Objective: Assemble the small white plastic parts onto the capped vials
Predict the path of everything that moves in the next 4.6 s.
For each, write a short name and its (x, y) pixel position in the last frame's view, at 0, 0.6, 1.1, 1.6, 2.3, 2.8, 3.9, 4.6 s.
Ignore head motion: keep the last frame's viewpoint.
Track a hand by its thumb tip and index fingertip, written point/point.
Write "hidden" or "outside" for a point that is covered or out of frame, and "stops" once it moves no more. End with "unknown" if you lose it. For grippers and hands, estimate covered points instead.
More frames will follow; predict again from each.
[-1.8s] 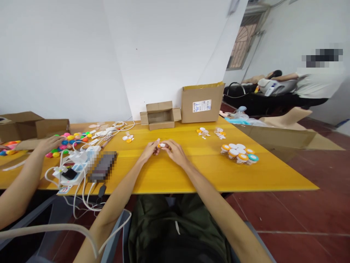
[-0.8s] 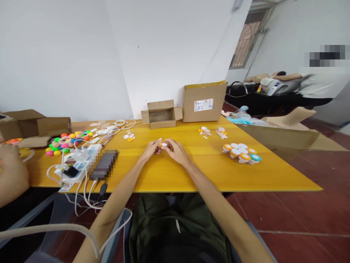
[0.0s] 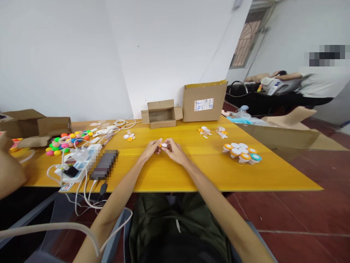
left hand: (163, 138)/(161, 148) (164, 140)/(162, 148) (165, 140)/(161, 149) (165, 141)/(161, 149) (166, 141)/(161, 150) (166, 143)/(166, 149) (168, 148)/(166, 145) (169, 148)/(167, 149)
right hand: (161, 147)/(162, 145) (161, 147)/(163, 148) (161, 146)/(166, 152) (161, 147)/(166, 152) (161, 147)/(167, 155) (161, 148)/(168, 156) (166, 153)/(162, 146) (219, 153)/(217, 147)

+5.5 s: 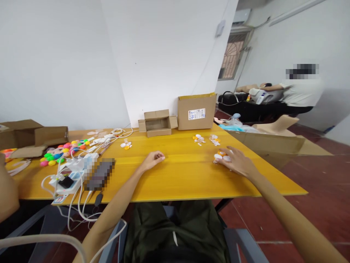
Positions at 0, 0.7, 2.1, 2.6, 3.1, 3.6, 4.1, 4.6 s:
cluster of capped vials: (228, 159) (215, 156) (173, 138) (176, 139) stops
left hand: (166, 158)/(164, 159) (166, 159)/(164, 160) (164, 158)/(163, 159) (163, 160)/(164, 161) (163, 161)/(165, 162) (162, 161)/(164, 162) (141, 146)/(139, 142) unknown
right hand: (214, 157)/(216, 149) (204, 157)/(205, 151) (169, 139)/(171, 134) (160, 139)/(161, 136) (163, 137)/(161, 135) (168, 136)/(164, 134) (170, 136)/(166, 135) (167, 136)/(168, 138)

